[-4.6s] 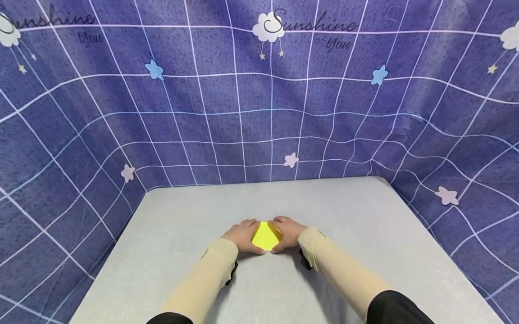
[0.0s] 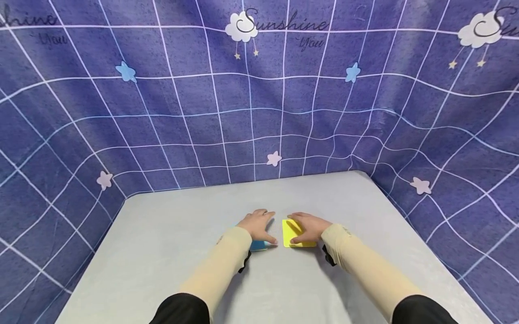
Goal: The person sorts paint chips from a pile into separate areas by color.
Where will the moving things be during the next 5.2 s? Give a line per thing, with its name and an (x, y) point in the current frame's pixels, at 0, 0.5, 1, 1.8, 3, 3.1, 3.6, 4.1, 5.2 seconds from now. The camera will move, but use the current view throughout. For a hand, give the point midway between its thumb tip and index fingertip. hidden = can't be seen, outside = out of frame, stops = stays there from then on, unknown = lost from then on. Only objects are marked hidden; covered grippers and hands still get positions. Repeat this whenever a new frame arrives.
blue paint chip: (253, 238) (253, 238) (253, 238) (249, 236) (222, 236) (219, 237) (205, 244) (196, 245) (192, 249)
left hand: (271, 227) (245, 231) (242, 237) (244, 235) (216, 235) (212, 237) (200, 244) (188, 247) (232, 235)
right hand: (284, 229) (258, 231) (248, 239) (247, 234) (219, 235) (215, 237) (201, 243) (193, 245) (242, 232)

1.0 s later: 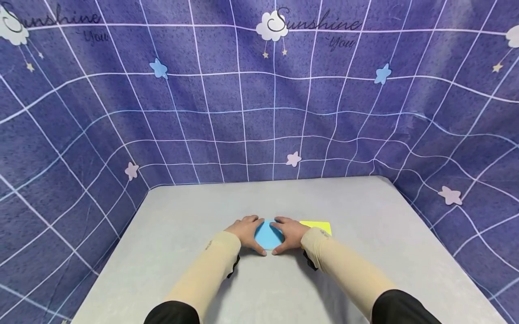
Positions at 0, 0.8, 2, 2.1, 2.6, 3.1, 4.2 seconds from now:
blue paint chip: (268, 236) (269, 234) (243, 232) (239, 233) (225, 239) (216, 240) (212, 243)
left hand: (260, 235) (262, 233) (235, 232) (231, 233) (218, 239) (207, 241) (250, 232)
right hand: (266, 237) (265, 233) (238, 232) (234, 233) (220, 238) (212, 239) (260, 231)

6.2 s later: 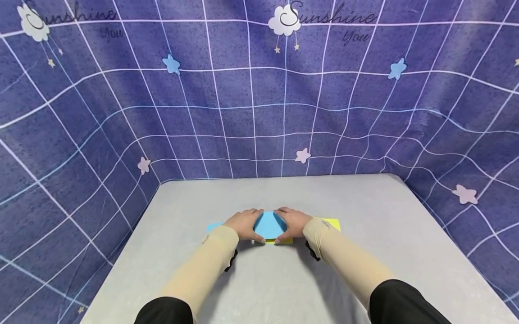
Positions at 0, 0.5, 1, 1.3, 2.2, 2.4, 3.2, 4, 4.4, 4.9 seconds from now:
blue paint chip: (270, 226) (259, 227) (248, 227) (239, 228) (220, 237) (219, 237) (225, 237) stops
left hand: (259, 225) (249, 226) (238, 227) (229, 227) (209, 238) (209, 239) (246, 227) (271, 230) stops
right hand: (269, 225) (259, 226) (247, 226) (239, 227) (219, 237) (219, 238) (257, 224) (279, 230) stops

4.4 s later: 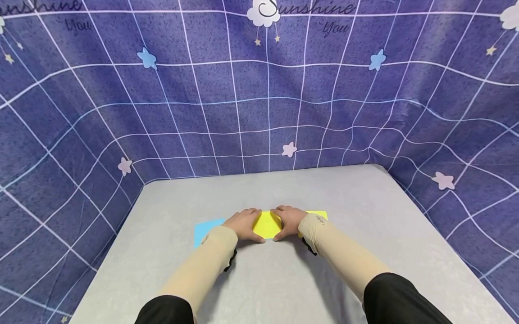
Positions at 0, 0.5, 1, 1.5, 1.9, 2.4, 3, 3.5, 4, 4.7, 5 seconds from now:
yellow paint chip: (267, 225) (267, 224) (265, 222) (269, 222) (275, 221) (290, 221) (309, 222) (316, 224) stops
left hand: (258, 225) (257, 224) (256, 222) (260, 222) (266, 220) (279, 221) (299, 221) (305, 223) (269, 216) (261, 225) (261, 223)
right hand: (267, 225) (266, 222) (263, 222) (267, 222) (273, 220) (287, 221) (306, 222) (312, 224) (287, 222) (269, 226) (268, 225)

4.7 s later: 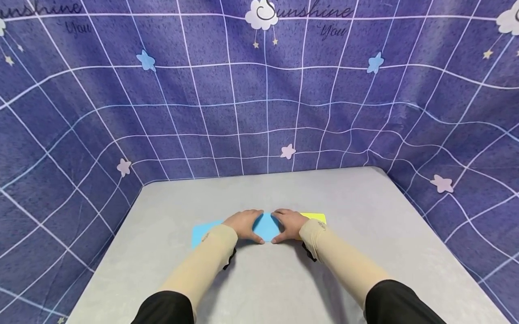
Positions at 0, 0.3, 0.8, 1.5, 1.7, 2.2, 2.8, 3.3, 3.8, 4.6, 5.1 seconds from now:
blue paint chip: (266, 227) (267, 226) (266, 224) (260, 225) (255, 226) (240, 226) (224, 231) (216, 232) (208, 237) stops
left hand: (259, 226) (259, 225) (259, 223) (252, 223) (248, 224) (234, 224) (219, 229) (209, 231) (206, 235) (251, 226) (256, 227)

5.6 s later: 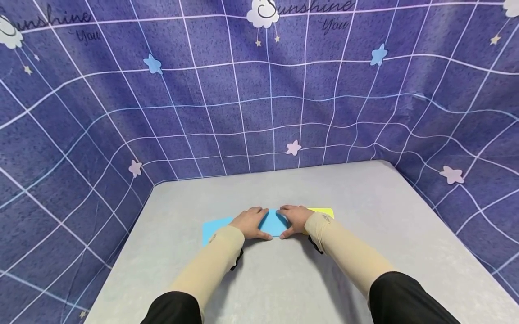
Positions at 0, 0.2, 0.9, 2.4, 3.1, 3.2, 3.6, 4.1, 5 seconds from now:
blue paint chip: (273, 223) (274, 223) (272, 222) (242, 224) (225, 230) (224, 230) (220, 233) stops
left hand: (265, 223) (265, 223) (263, 223) (235, 224) (219, 229) (218, 230) (225, 228) (253, 225) (264, 224)
right hand: (272, 224) (272, 225) (271, 223) (243, 224) (227, 229) (226, 231) (235, 228) (260, 221) (271, 225)

